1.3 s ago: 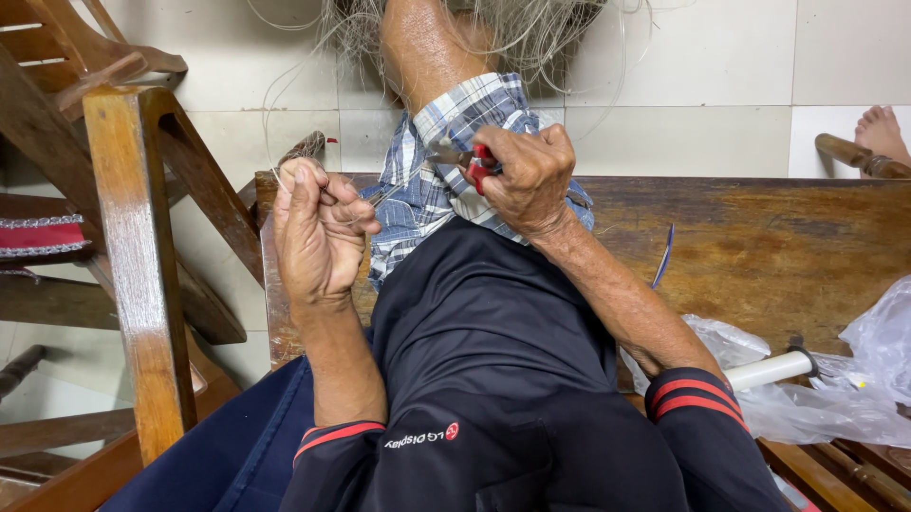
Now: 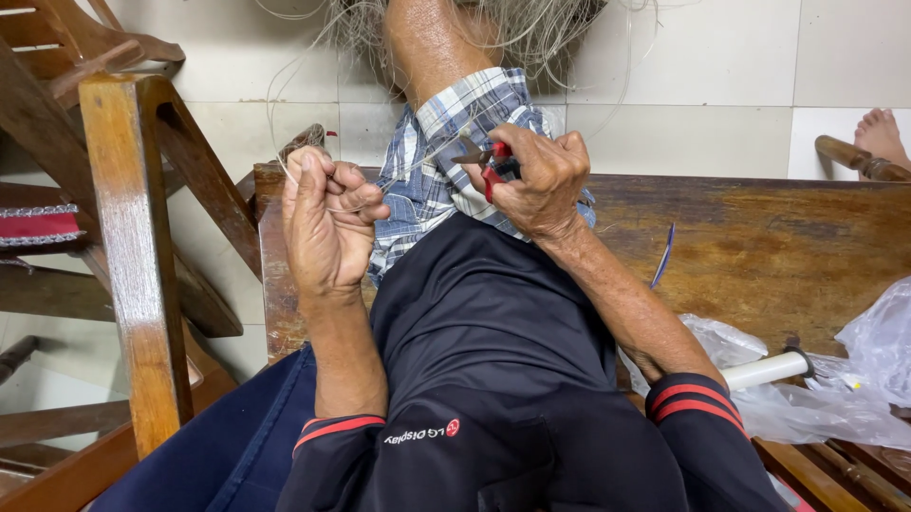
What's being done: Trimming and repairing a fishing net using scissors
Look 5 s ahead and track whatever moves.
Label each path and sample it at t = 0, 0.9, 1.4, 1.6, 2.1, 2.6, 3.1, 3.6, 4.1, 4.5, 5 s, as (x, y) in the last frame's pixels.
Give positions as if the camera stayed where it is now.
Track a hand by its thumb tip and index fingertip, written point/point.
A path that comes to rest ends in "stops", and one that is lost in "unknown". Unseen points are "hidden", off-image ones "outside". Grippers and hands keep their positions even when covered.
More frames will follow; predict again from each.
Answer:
red-handled scissors: (487, 159) (490, 171) (483, 179) (485, 180) (483, 169) (480, 160) (504, 167) (562, 156) (574, 165) (578, 174) (581, 183)
clear fishing net strand: (391, 192) (393, 188) (387, 176) (383, 175) (384, 171) (389, 169) (390, 173) (425, 206) (439, 219) (447, 218) (490, 203)
left hand: (306, 165)/(324, 169) (306, 163)/(323, 167) (294, 163)/(313, 165) (292, 163)/(310, 165) (301, 156)/(316, 159) (308, 156)/(326, 159) (306, 155)/(324, 159) (320, 163)/(339, 172) (326, 165)/(342, 172) (330, 167)/(356, 155) (425, 173)/(481, 160)
right hand: (479, 158)/(488, 138) (454, 179)/(478, 162) (444, 206)/(467, 176) (444, 204)/(472, 177) (469, 172)/(484, 153) (449, 162)/(483, 145) (459, 172)/(488, 154) (511, 181)/(509, 162) (510, 185)/(519, 167) (514, 192)/(525, 173) (513, 201)/(525, 182)

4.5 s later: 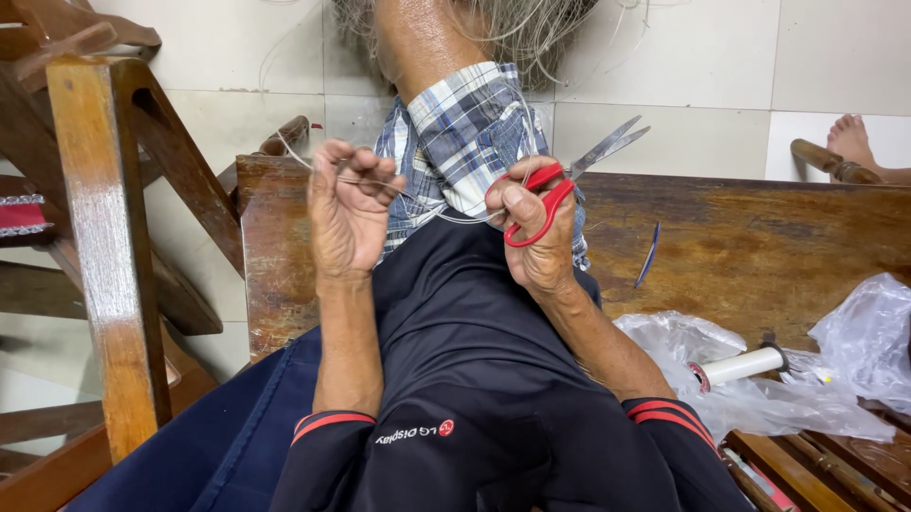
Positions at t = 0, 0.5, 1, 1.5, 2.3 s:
red-handled scissors: (571, 172) (573, 181) (566, 149) (625, 97) (720, 139)
clear fishing net strand: (438, 215) (482, 200) (470, 221) (473, 176) (516, 196)
left hand: (319, 159)/(345, 148) (417, 168)/(473, 156) (408, 189)/(436, 198) (380, 177)/(410, 184) (386, 175)/(416, 183)
right hand: (508, 189)/(518, 170) (506, 198)/(518, 179) (532, 171)/(515, 150) (596, 105)/(577, 85) (694, 160)/(669, 115)

